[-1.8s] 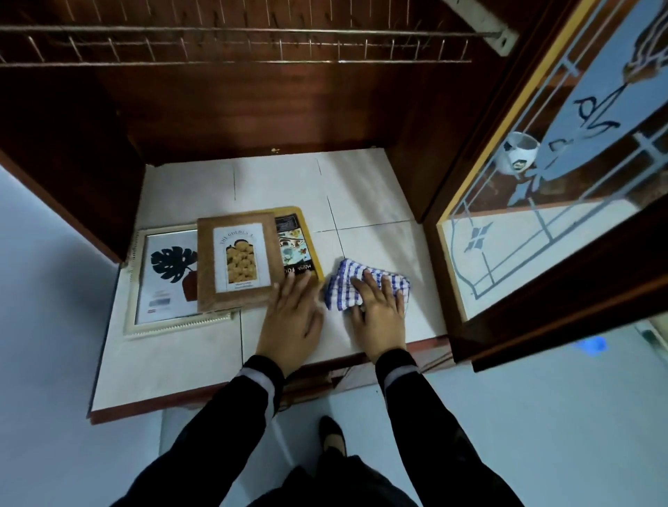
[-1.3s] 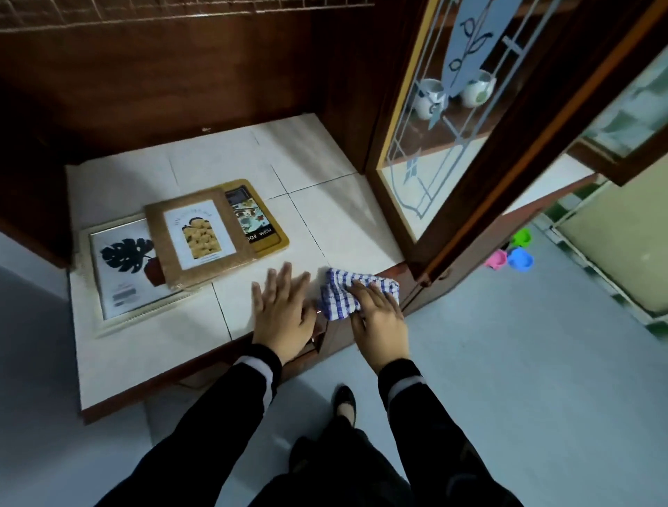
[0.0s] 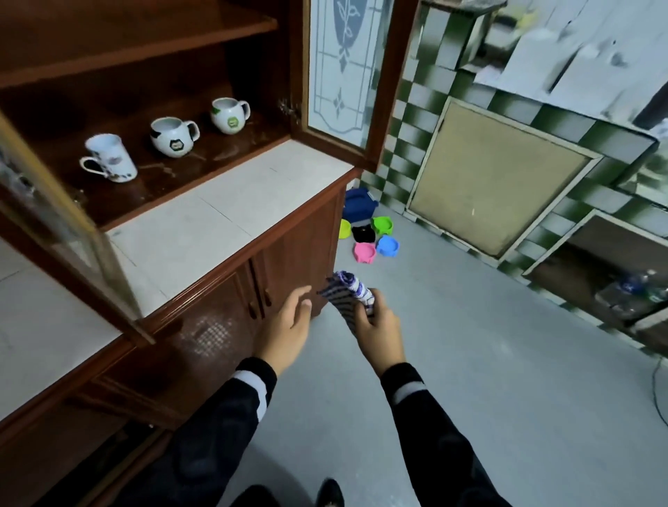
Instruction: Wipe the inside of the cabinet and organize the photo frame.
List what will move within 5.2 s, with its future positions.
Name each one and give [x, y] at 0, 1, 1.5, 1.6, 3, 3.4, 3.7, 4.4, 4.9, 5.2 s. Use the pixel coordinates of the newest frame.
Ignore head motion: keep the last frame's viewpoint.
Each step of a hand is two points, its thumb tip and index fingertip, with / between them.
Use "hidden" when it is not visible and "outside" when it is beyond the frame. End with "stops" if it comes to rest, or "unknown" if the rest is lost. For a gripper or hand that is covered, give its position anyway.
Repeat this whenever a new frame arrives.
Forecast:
blue and white checked cloth: [348, 295] [278, 87] outside outside [193, 21] [204, 21] [190, 18] [226, 15] [238, 15] [232, 13]
left hand: [306, 300]/[312, 286] [244, 93]/[242, 89] [200, 25]/[182, 14] [192, 25]/[172, 15] [154, 27]/[137, 16] [154, 28]/[137, 17] [155, 27]/[138, 17] [171, 22]/[146, 13] [174, 22]/[151, 13] [175, 23]/[151, 13]
right hand: [359, 306]/[356, 303] [288, 91]/[284, 87] outside outside [176, 12]/[166, 10] [187, 17]/[178, 10] [169, 14]/[163, 6] [211, 11]/[201, 3] [222, 9]/[216, 2] [215, 8]/[210, 1]

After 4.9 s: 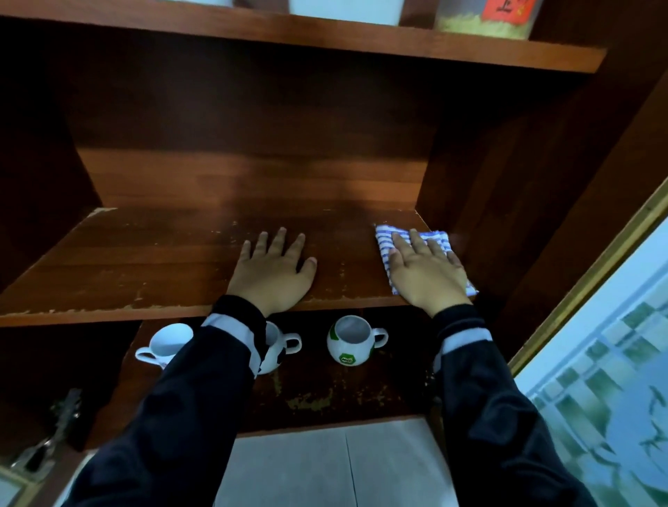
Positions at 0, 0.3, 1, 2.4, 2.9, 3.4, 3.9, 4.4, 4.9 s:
blue and white checked cloth: [420, 257] [412, 252] [407, 243] [393, 242] [378, 249] [376, 261] [360, 259] [354, 255] [347, 246]
left hand: [313, 256]/[301, 230] [314, 257]/[302, 231] [314, 256]/[302, 230] [307, 254]/[295, 231] [300, 256]/[296, 232] [283, 254]/[275, 230] stops
right hand: [396, 248]/[398, 229] [387, 244]/[391, 226] [381, 235]/[393, 219] [368, 238]/[372, 221] [353, 243]/[354, 225] [350, 255]/[354, 235] [335, 255]/[334, 232] [328, 248]/[329, 228] [321, 241]/[325, 221]

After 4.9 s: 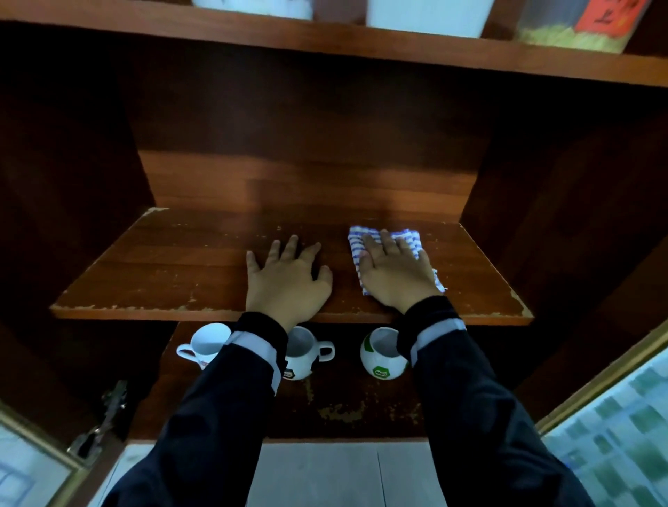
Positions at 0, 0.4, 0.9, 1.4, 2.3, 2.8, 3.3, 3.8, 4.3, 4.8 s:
blue and white checked cloth: [390, 257] [382, 240] [372, 237] [360, 245] [338, 265] [332, 257] [328, 247] [324, 231] [315, 243] [314, 252]
left hand: [327, 263]/[318, 237] [326, 262]/[318, 236] [326, 263]/[314, 238] [287, 253]/[281, 234] [266, 257]/[262, 233] [254, 256]/[260, 232] [253, 257]/[259, 232] [252, 256]/[258, 230] [246, 252]/[251, 236] [221, 272]/[227, 246]
right hand: [365, 251]/[369, 231] [359, 234]/[363, 217] [349, 231]/[353, 216] [335, 241]/[338, 223] [310, 260]/[316, 236] [304, 254]/[312, 231] [299, 243]/[312, 224] [297, 227]/[304, 212] [287, 240]/[290, 221] [283, 251]/[287, 229]

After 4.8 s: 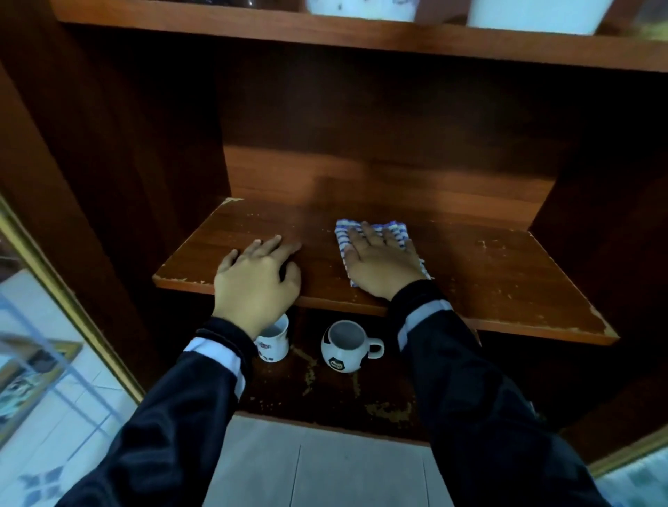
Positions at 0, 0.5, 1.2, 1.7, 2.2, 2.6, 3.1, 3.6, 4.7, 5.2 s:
blue and white checked cloth: [377, 249] [353, 251] [353, 230] [340, 236] [341, 255] [334, 261] [297, 258] [248, 258] [218, 259] [267, 228]
left hand: [292, 261]/[298, 236] [285, 265]/[290, 239] [284, 260]/[274, 233] [282, 265]/[277, 235] [282, 265]/[276, 236] [261, 271]/[260, 253] [190, 291]/[189, 257] [113, 299]/[75, 243] [126, 300]/[79, 242] [202, 275]/[180, 233]
right hand: [348, 245]/[351, 225] [329, 250]/[325, 229] [329, 227]/[335, 211] [315, 235]/[315, 216] [314, 250]/[314, 229] [309, 258]/[306, 234] [271, 257]/[265, 236] [240, 259]/[208, 251] [214, 256]/[177, 258] [248, 229]/[244, 212]

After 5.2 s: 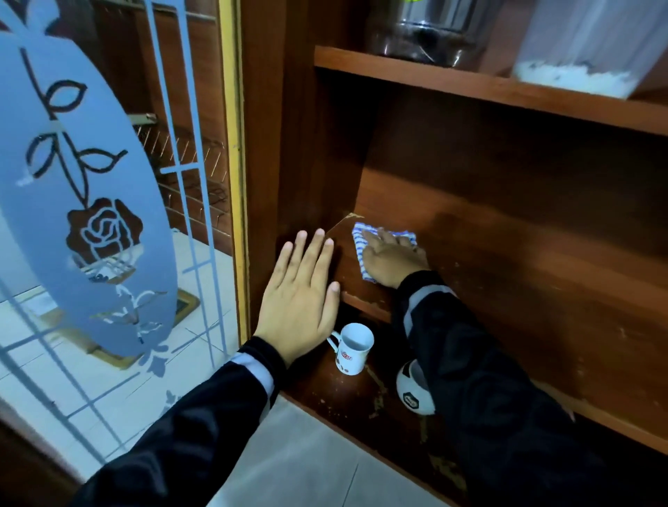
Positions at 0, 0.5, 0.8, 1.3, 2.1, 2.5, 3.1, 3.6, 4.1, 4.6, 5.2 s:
blue and white checked cloth: [384, 250] [387, 238] [375, 233] [381, 235] [373, 241] [362, 254] [339, 271] [367, 253] [374, 229] [358, 247] [378, 271]
left hand: [332, 277]/[322, 237] [335, 276]/[332, 263] [334, 277]/[332, 263] [333, 275]/[333, 261] [336, 283]/[337, 265] [320, 312]/[326, 276] [284, 312]/[271, 267] [284, 314]/[271, 269] [284, 313]/[273, 269] [282, 314]/[272, 269] [342, 278]/[335, 236]
right hand: [368, 246]/[366, 230] [369, 231]/[378, 224] [358, 227]/[359, 219] [376, 232]/[380, 226] [353, 241]/[348, 227] [346, 252]/[336, 234] [329, 271]/[305, 253] [350, 252]/[340, 235] [357, 223]/[356, 211] [339, 240]/[335, 223] [366, 268]/[352, 247]

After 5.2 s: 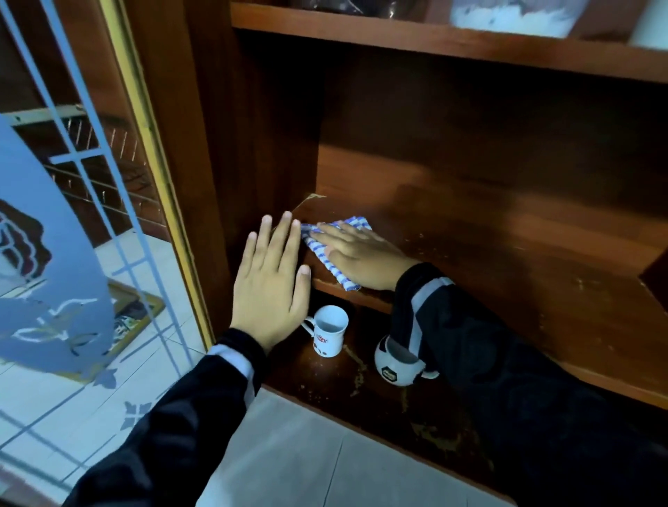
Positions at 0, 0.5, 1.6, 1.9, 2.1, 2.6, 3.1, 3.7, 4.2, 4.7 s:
blue and white checked cloth: [341, 250] [364, 219] [375, 268] [400, 253] [406, 240] [407, 234] [415, 271] [439, 254] [445, 254] [461, 291]
left hand: [302, 261]/[291, 218] [307, 256]/[315, 239] [315, 258]/[318, 235] [345, 257]/[340, 228] [356, 254]/[350, 225] [356, 249]/[353, 223] [355, 250]/[352, 225] [383, 250]/[375, 225] stops
right hand: [328, 248]/[313, 228] [347, 216]/[341, 201] [351, 256]/[353, 234] [374, 244]/[379, 225] [381, 230]/[388, 216] [382, 224]/[391, 211] [389, 258]/[393, 237] [414, 239]/[424, 224] [418, 241]/[426, 226] [431, 274]/[435, 250]

